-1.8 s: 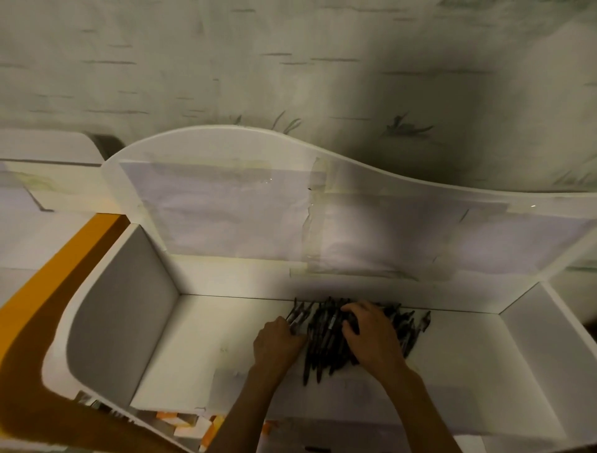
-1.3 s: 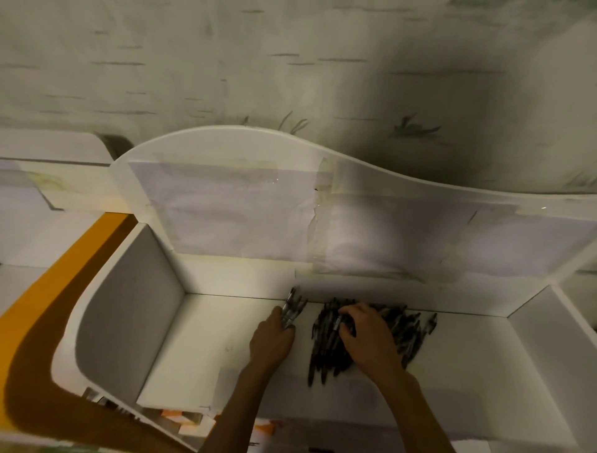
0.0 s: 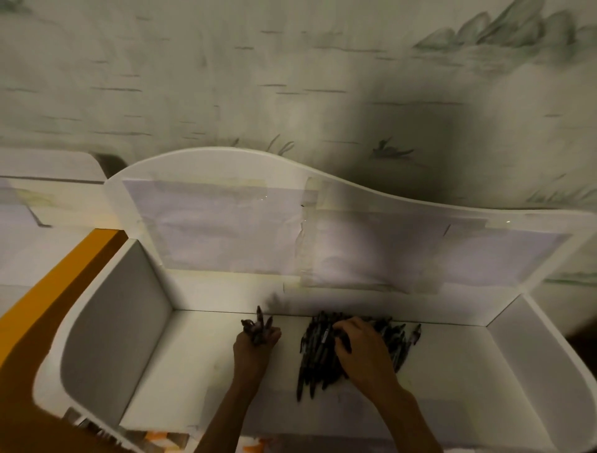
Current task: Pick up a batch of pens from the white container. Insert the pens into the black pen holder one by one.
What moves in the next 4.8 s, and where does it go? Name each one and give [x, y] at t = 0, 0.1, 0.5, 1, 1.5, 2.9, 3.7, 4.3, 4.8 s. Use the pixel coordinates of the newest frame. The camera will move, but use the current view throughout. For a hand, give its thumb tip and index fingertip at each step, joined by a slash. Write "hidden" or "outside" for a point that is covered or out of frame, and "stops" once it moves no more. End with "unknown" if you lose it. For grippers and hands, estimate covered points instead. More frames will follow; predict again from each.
bunch of black pens: [258, 329] [257, 329] [262, 312] [166, 322] outside outside outside outside outside
left hand: [278, 334]/[274, 333] [279, 334]/[277, 335] [280, 315]/[274, 318] [185, 324]/[190, 335] outside outside outside outside outside
right hand: [337, 334]/[333, 322] [337, 336]/[333, 324] [321, 322]/[316, 311] [232, 311]/[228, 297] outside outside outside outside outside

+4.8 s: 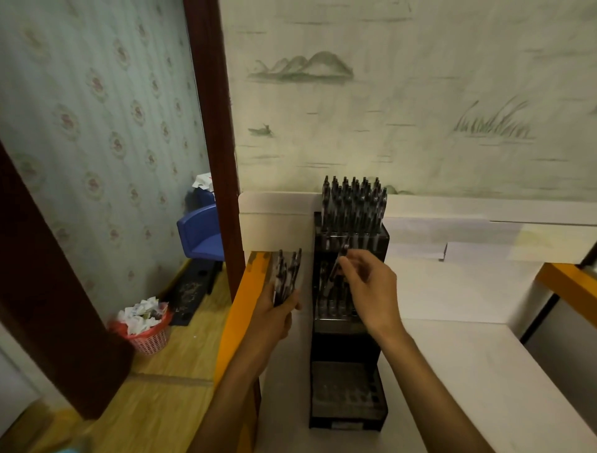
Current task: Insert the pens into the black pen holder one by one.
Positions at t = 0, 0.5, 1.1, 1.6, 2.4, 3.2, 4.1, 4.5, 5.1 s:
black pen: [334, 271] [327, 280] [324, 287] hidden hidden hidden hidden hidden hidden
black pen: hidden [300, 264] [303, 267] [309, 270] [343, 269] [338, 282] hidden hidden hidden
black pen: hidden hidden hidden hidden hidden hidden [306, 271] [316, 275] [356, 271]
left hand: [294, 292]/[294, 299] [293, 283]/[297, 294] [297, 283]/[299, 291] [299, 286]/[302, 289] [291, 283]/[288, 300] [286, 283]/[297, 283] [290, 287]/[301, 299] [297, 290]/[304, 292] [281, 283]/[290, 286]
right hand: [342, 259]/[343, 251] [327, 273]/[327, 262] [323, 287]/[321, 285] [322, 272]/[318, 264] [354, 250]/[355, 244] [338, 271]/[341, 259] [337, 279]/[339, 275] [317, 274]/[314, 273] [361, 258]/[361, 250]

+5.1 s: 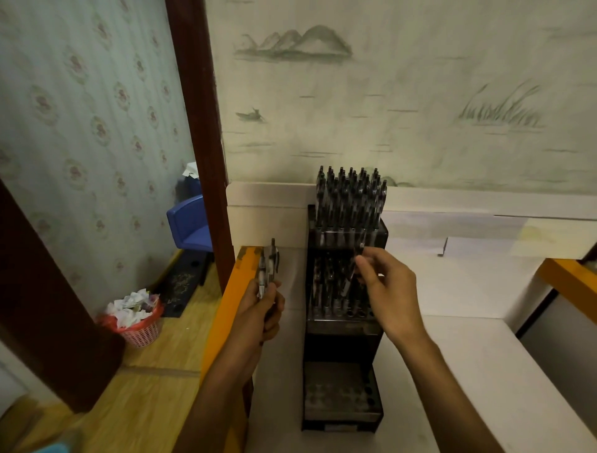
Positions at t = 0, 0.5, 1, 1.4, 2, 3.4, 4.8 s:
bunch of black pens: [267, 273] [275, 273] [274, 275] [279, 281] [280, 281] hidden hidden
black pen: [353, 271] [343, 289] [343, 299] hidden hidden hidden hidden
black pen: hidden hidden [285, 264] [299, 270] [322, 272] [353, 289] hidden
black pen: hidden hidden hidden hidden hidden [282, 269] [364, 275]
left hand: [272, 284]/[282, 287] [278, 287]/[289, 285] [279, 289]/[288, 289] [286, 291]/[297, 292] [285, 292]/[298, 291] [278, 288]/[287, 288] [304, 300]/[308, 294]
right hand: [359, 257]/[358, 247] [345, 276]/[345, 265] [344, 289]/[344, 280] [317, 280]/[312, 271] [334, 259]/[326, 259] [347, 287]/[350, 292] [369, 265]/[368, 255]

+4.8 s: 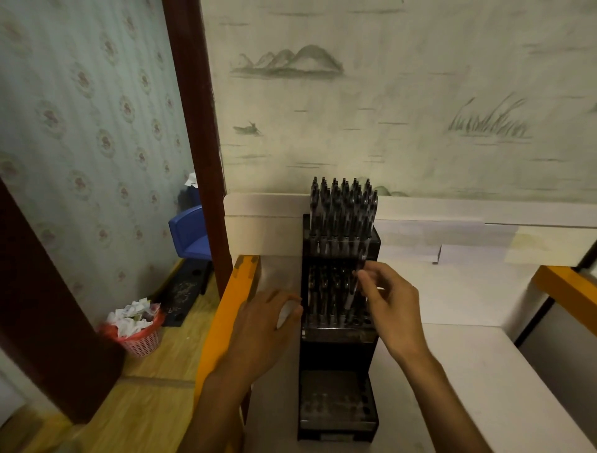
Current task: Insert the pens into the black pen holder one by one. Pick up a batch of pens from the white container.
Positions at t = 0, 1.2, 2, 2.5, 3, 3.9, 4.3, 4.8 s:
black pen: [355, 283] [365, 296] hidden hidden hidden hidden hidden hidden
left hand: [298, 307]/[302, 301] [294, 315]/[300, 306] [324, 328]/[330, 317] [521, 403]/[517, 368] outside outside outside outside
right hand: [361, 273]/[359, 262] [366, 284]/[364, 276] [382, 322]/[382, 308] [576, 418]/[567, 394] outside outside outside outside

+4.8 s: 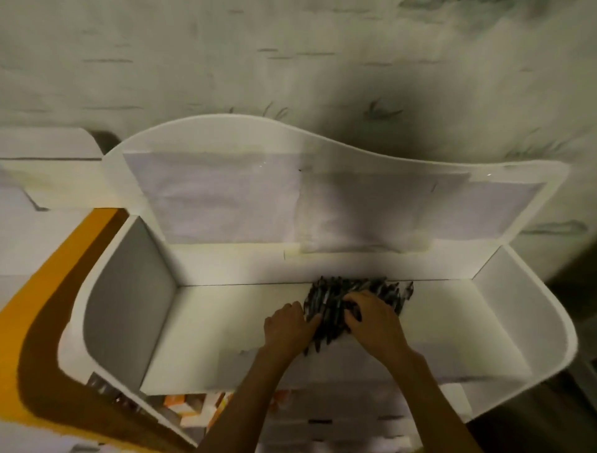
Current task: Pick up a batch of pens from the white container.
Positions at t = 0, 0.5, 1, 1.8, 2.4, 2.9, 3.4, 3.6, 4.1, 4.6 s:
bunch of black pens: hidden hidden [297, 303] [285, 277] [280, 291] [278, 289] [300, 287] [303, 289] [272, 288] [166, 286]
left hand: [320, 313]/[300, 315] [320, 306]/[298, 305] [308, 312]/[290, 312] [297, 286]/[292, 284] [291, 273]/[292, 285] [300, 289]/[291, 296] [314, 303]/[300, 308] [319, 307]/[302, 312] [286, 295]/[284, 317] [182, 290]/[186, 304]
right hand: [346, 307]/[344, 294] [351, 301]/[348, 290] [353, 299]/[349, 289] [343, 297]/[338, 288] [347, 296]/[342, 288] [345, 294]/[340, 284] [350, 295]/[343, 288] [350, 296]/[344, 288] [329, 294]/[322, 287] [213, 297]/[204, 284]

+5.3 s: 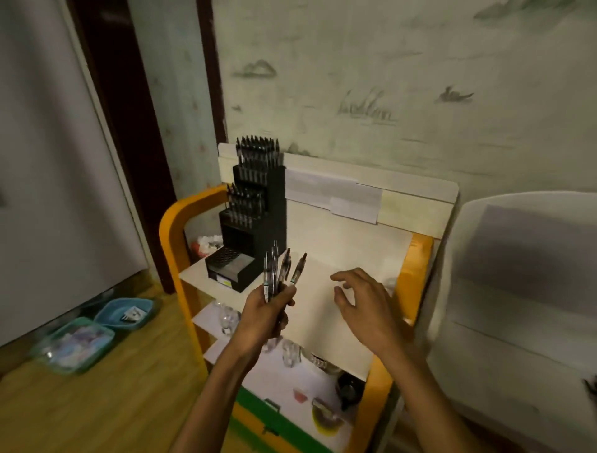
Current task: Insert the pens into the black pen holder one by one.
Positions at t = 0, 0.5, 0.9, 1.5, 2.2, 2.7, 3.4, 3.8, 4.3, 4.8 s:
bunch of black pens: [278, 275] [208, 236] [199, 201] [207, 191] stops
black pen: hidden hidden hidden [220, 189] [217, 190] [233, 189] [249, 192] [254, 196] [253, 208] [238, 199]
left hand: [292, 286]/[293, 300] [215, 242]/[220, 254] [206, 206]/[208, 217] [210, 194]/[214, 205] [209, 192]/[212, 204] [208, 192]/[215, 202] [207, 192]/[215, 200] [205, 191]/[216, 201] [205, 192]/[216, 198] [206, 192]/[215, 204]
right hand: [337, 288]/[330, 276] [265, 248]/[263, 240] [241, 216]/[240, 210] [231, 196]/[231, 191] [219, 189]/[218, 187] [239, 181]/[240, 180] [251, 187]/[255, 184] [255, 191]/[261, 190] [253, 203]/[260, 203] [240, 197]/[239, 195]

